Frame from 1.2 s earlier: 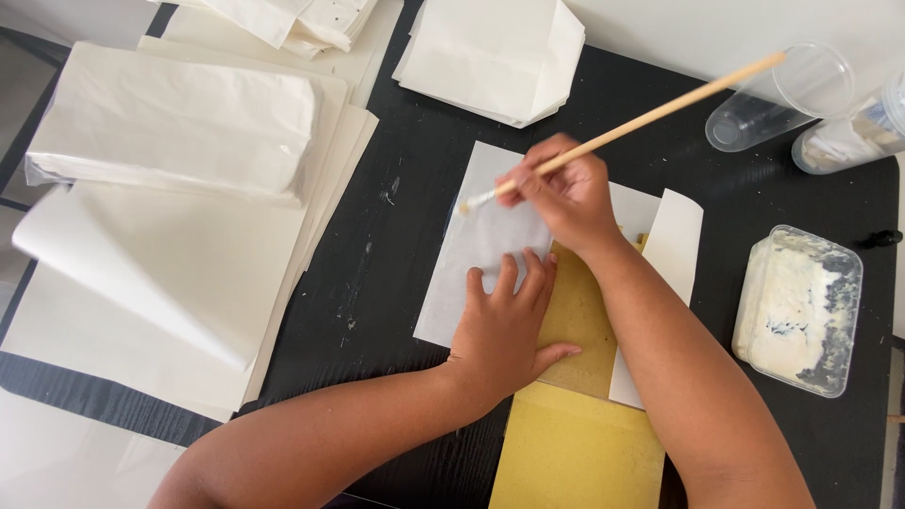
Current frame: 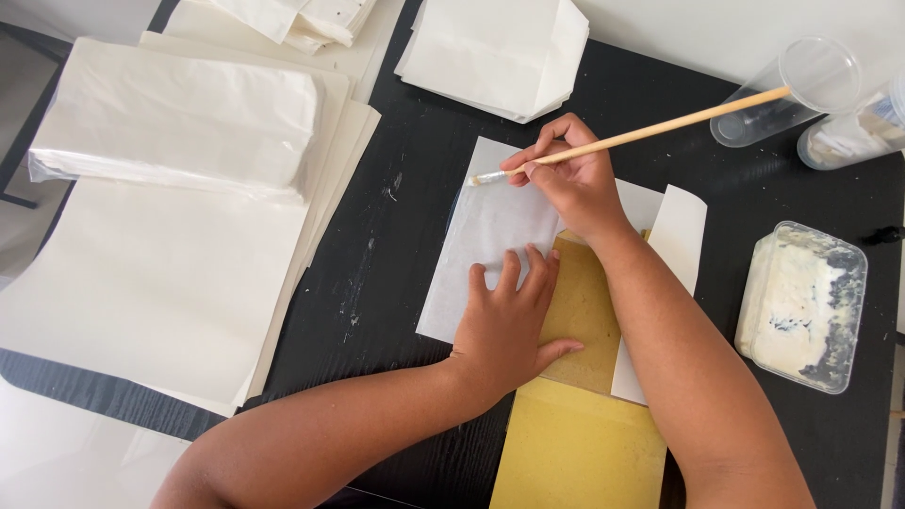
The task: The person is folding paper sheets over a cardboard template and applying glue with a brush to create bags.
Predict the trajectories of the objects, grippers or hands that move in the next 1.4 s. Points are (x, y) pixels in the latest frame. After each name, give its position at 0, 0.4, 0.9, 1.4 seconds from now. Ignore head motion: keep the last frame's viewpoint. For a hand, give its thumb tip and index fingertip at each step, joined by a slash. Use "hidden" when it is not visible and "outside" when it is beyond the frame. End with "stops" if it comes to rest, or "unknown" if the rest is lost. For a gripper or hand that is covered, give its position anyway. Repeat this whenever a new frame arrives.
long wooden glue brush: (629, 137) (640, 139) (641, 146) (583, 214)
right hand: (525, 166)/(542, 151) (535, 143)/(548, 125) (538, 132)/(544, 134) (522, 167)/(505, 159)

